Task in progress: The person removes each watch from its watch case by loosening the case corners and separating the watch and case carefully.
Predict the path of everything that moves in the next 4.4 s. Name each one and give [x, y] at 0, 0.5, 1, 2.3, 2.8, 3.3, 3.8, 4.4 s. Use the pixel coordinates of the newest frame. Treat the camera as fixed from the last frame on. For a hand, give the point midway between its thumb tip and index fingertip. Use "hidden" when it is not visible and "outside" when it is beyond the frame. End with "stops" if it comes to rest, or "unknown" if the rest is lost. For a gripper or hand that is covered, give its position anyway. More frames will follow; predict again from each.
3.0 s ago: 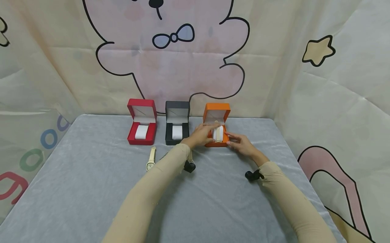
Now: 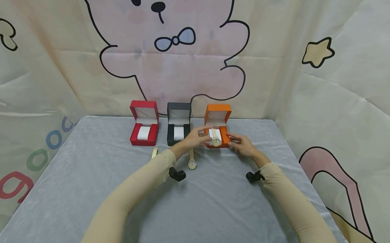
cream-strap wristwatch: [216, 140] [216, 142] [214, 145] [218, 146] [219, 145] [220, 146] stops
left hand: [215, 133] [214, 135] [213, 137] [217, 139] stops
right hand: [231, 139] [232, 139] [235, 138] [227, 141] [222, 144] [219, 146] stops

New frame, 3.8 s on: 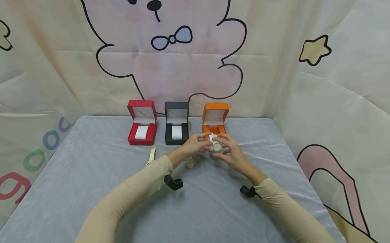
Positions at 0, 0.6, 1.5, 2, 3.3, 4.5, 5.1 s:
right hand: [216, 147] [216, 145] [214, 146] [213, 147] [212, 145] [212, 142] [208, 145]

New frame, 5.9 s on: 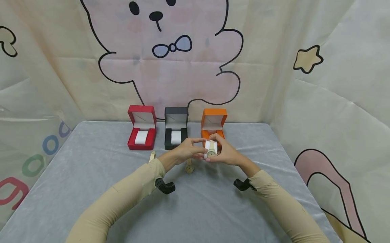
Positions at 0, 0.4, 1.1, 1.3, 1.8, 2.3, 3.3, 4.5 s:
white watch cushion: [210, 148] [208, 144] [207, 145] [206, 144] [205, 145] [205, 145] [205, 144] [202, 147]
left hand: [209, 146] [208, 142] [207, 142] [207, 142] [206, 142] [205, 142] stops
right hand: [209, 151] [209, 144] [209, 145] [210, 145] [209, 144] [209, 145] [209, 143] [214, 140]

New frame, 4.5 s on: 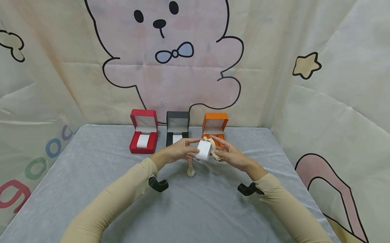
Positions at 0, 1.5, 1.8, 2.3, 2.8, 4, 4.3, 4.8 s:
cream-strap wristwatch: [215, 150] [232, 155] [235, 157] [239, 159] [241, 160] [242, 161] stops
white watch cushion: [204, 150] [209, 146] [211, 145] [214, 142] [215, 139] stops
left hand: [204, 145] [209, 143] [211, 141] [214, 139] [215, 136] [218, 136] stops
right hand: [215, 143] [234, 151] [238, 152] [241, 155] [244, 157] [245, 157] stops

